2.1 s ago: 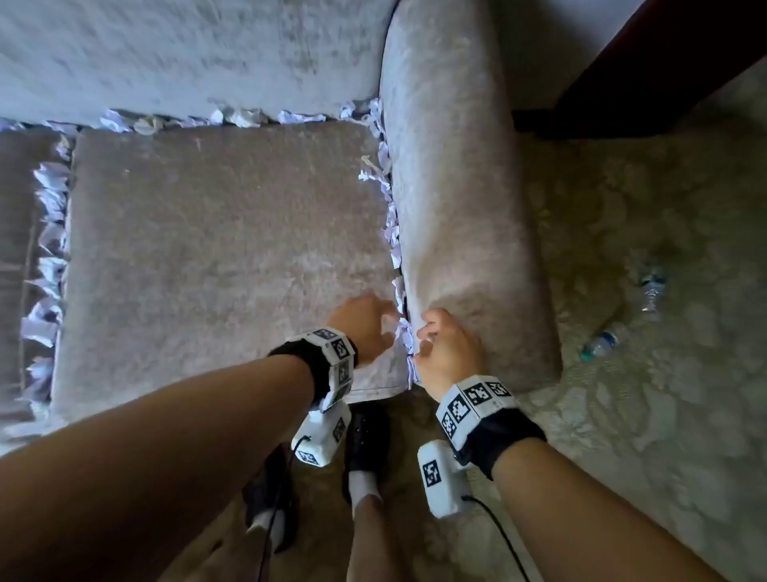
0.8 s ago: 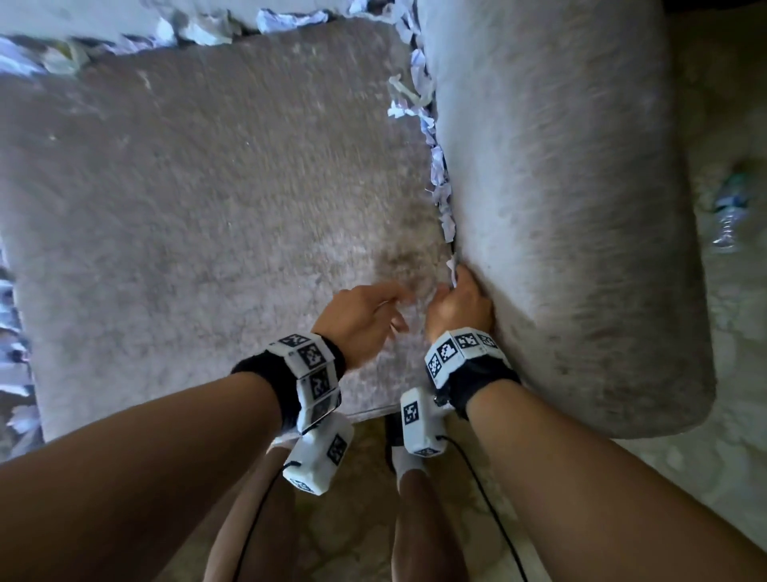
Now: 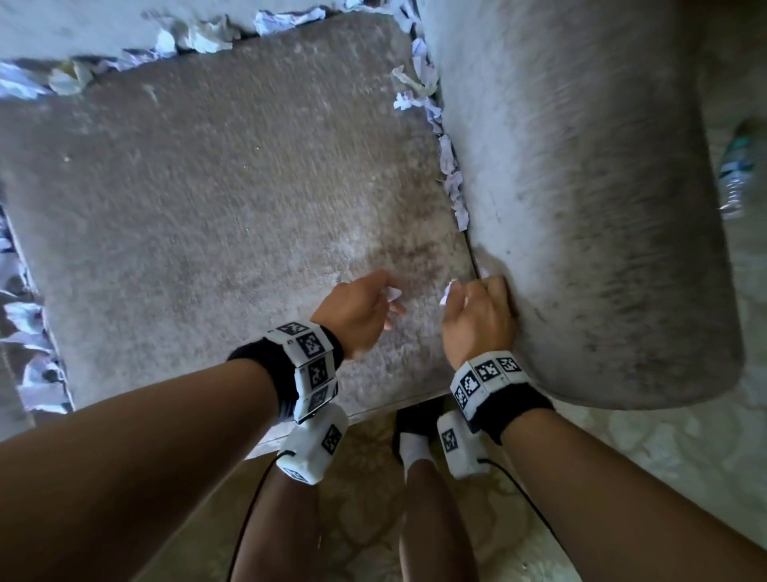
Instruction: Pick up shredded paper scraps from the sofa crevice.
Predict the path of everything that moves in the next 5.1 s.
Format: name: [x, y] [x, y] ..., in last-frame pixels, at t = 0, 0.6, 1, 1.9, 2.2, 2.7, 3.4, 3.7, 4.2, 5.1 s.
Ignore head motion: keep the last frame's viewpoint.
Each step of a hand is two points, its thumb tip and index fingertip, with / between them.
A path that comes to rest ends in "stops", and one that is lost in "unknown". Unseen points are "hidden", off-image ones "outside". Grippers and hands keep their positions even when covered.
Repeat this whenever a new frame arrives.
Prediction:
bunch of white and lilac paper scraps: [392, 295] [468, 310] [493, 316] [475, 329] [435, 319] [397, 284] [398, 194] [383, 186] [379, 191] [447, 156]
bunch of lilac paper scraps: [447, 293] [540, 330] [570, 367] [512, 356] [490, 351] [432, 294] [484, 164] [470, 155] [463, 142] [468, 144]
left hand: [389, 286]/[404, 302] [480, 313]/[477, 308] [501, 321]/[488, 315] [481, 326]/[477, 333] [445, 321]/[445, 315] [421, 284]/[414, 293] [413, 191]/[424, 189] [399, 177]/[409, 179] [398, 183]/[406, 188] [453, 149]/[453, 135]
right hand: [454, 283]/[455, 307] [486, 357]/[499, 320] [499, 378]/[504, 349] [485, 362]/[487, 335] [490, 350]/[482, 345] [444, 297]/[452, 303] [456, 218]/[469, 196] [447, 217]/[458, 202] [450, 192]/[447, 185] [433, 200]/[440, 224]

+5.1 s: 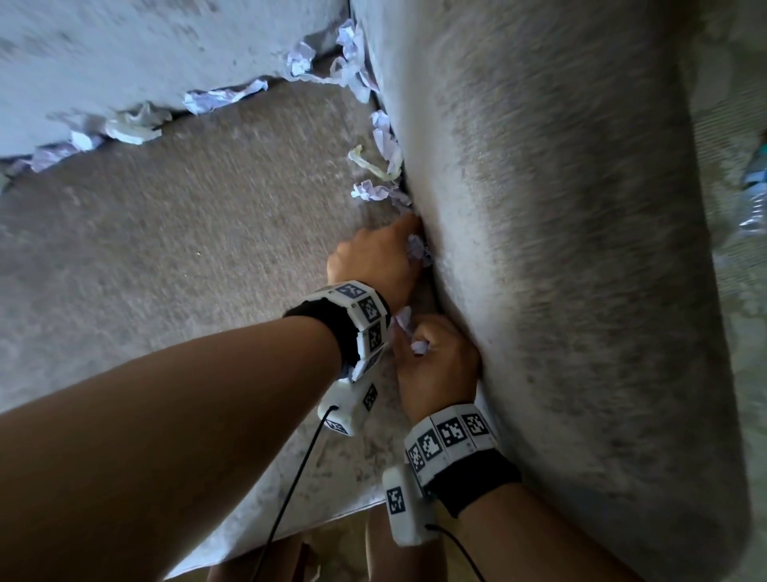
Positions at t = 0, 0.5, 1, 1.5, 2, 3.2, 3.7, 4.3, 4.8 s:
bunch of white and lilac paper scraps: [416, 250] [406, 270] [324, 257] [264, 258] [249, 255] [366, 191] [298, 221] [229, 243] [216, 231]
bunch of lilac paper scraps: [412, 332] [415, 328] [396, 274] [374, 205] [369, 207] [393, 270] [393, 216] [399, 177] [352, 201]
left hand: [422, 245]/[424, 222] [399, 259]/[395, 266] [311, 252]/[322, 247] [282, 248]/[276, 270] [269, 246]/[266, 258] [381, 182]/[370, 192] [315, 226]/[302, 231] [253, 248]/[250, 246] [233, 227]/[239, 229]
right hand: [397, 316]/[404, 346] [409, 326]/[416, 320] [395, 281]/[368, 265] [358, 195]/[373, 171] [342, 184]/[357, 200] [377, 262]/[383, 264] [373, 197]/[389, 181] [396, 167]/[393, 180] [361, 184]/[364, 214]

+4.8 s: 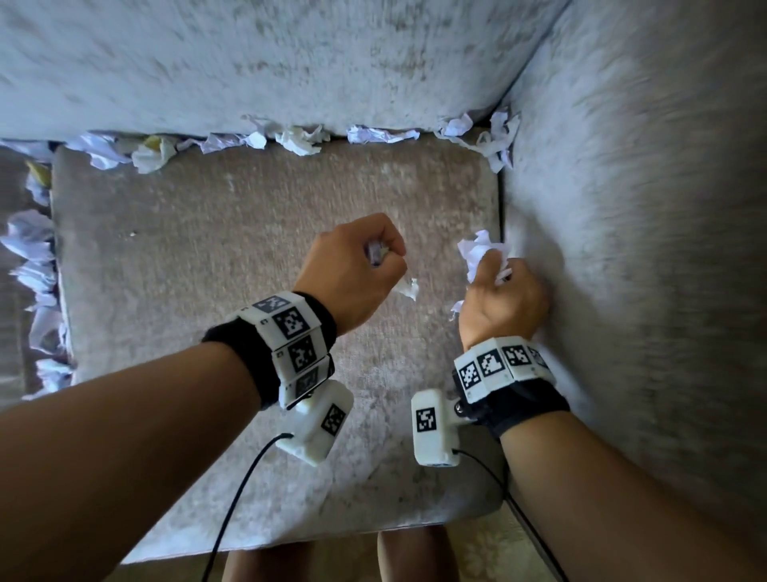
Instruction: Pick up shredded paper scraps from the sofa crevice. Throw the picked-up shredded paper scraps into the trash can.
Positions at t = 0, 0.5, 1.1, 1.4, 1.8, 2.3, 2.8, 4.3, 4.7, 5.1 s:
bunch of white and lilac paper scraps: [379, 254] [251, 302] outside hidden hidden hidden hidden outside outside outside
bunch of lilac paper scraps: [482, 256] [397, 284] outside hidden hidden hidden hidden outside outside outside
left hand: [392, 255]/[400, 259] [291, 301]/[277, 303] outside unknown
right hand: [500, 246]/[483, 267] [369, 306]/[383, 339] outside unknown

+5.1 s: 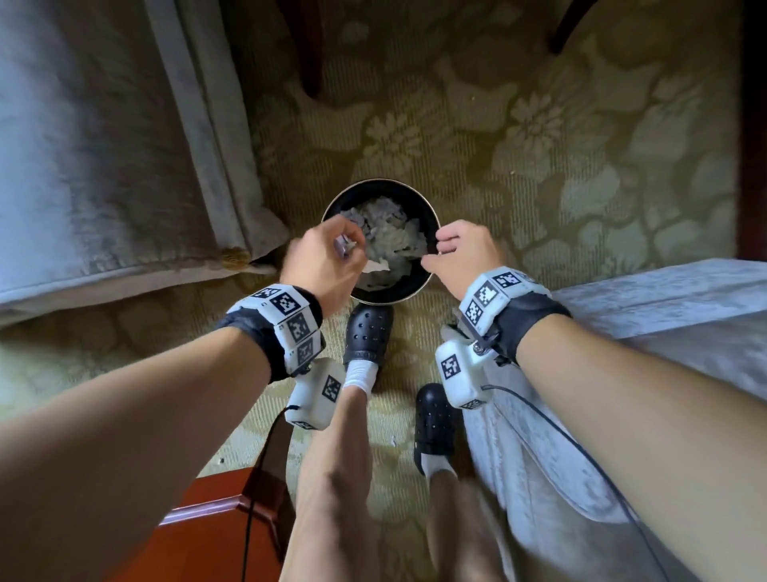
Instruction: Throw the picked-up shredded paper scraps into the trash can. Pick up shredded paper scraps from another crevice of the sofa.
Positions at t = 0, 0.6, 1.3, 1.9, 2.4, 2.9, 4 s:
bunch of white and lilac paper scraps: [349, 248] [377, 241] [410, 255] hidden hidden hidden hidden
left hand: [356, 248]/[363, 246] [398, 255]/[389, 221] [417, 259]/[404, 222] unknown
right hand: [422, 259]/[433, 238] [460, 264]/[466, 251] [489, 255]/[493, 238] unknown

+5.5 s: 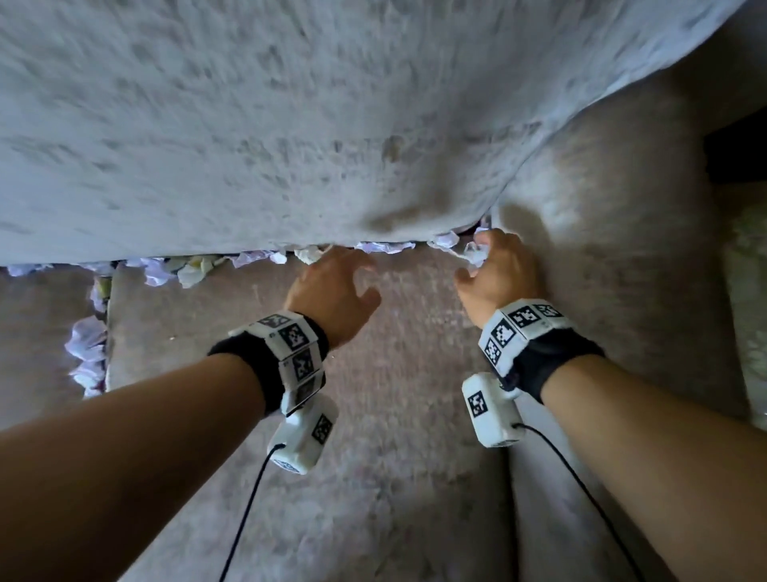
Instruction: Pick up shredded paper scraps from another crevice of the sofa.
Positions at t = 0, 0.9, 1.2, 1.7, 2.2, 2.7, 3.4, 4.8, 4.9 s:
bunch of lilac and cream paper strips: [477, 247] [465, 252] [454, 286] [456, 295] [439, 288] [374, 278] [383, 276] [409, 272] [408, 270]
bunch of crumpled white and lilac paper: [310, 253] [310, 253] [310, 253] [310, 253] [310, 253] [310, 253] [310, 253] [325, 270] [320, 283]
left hand: [377, 289]/[378, 268] [388, 287]/[393, 273] [438, 283]/[448, 244] [440, 261]/[446, 255] [398, 286]/[397, 281] [311, 311]/[321, 301] [296, 290]/[311, 284] [323, 279]/[316, 279] [323, 292]/[314, 294]
right hand: [464, 270]/[474, 244] [468, 260]/[470, 264] [471, 282]/[472, 297] [469, 280]/[456, 297] [442, 274]/[439, 263] [385, 258]/[386, 282] [370, 243]/[388, 250] [382, 254]/[387, 257] [374, 254]/[384, 253]

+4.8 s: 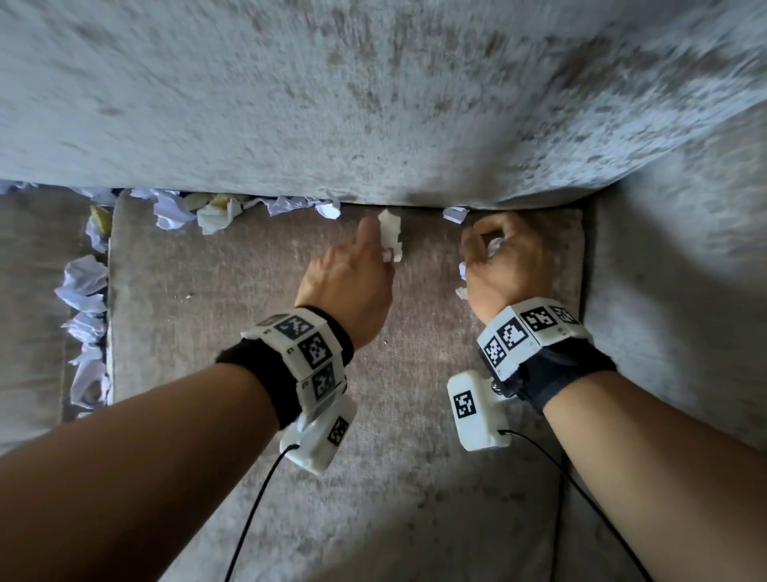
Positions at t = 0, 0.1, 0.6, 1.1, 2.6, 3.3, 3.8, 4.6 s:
bunch of lilac and cream paper strips: [489, 250] [487, 247] [452, 216] [428, 233] [320, 265] [220, 208] [246, 215] [340, 247]
bunch of crumpled white and lilac paper: [391, 236] [386, 253] [331, 287] [327, 234] [269, 291] [159, 298] [179, 270] [235, 198]
left hand: [389, 248]/[379, 247] [389, 267]/[377, 268] [321, 292]/[337, 277] [335, 232]/[321, 206] [261, 304]/[255, 311] [140, 309]/[149, 308] [167, 272]/[174, 281] [221, 200]/[222, 206]
right hand: [468, 224]/[471, 228] [457, 223]/[466, 221] [432, 203]/[456, 218] [416, 224]/[426, 233] [316, 266]/[309, 271] [196, 208]/[219, 198] [217, 209]/[239, 214] [310, 230]/[327, 244]

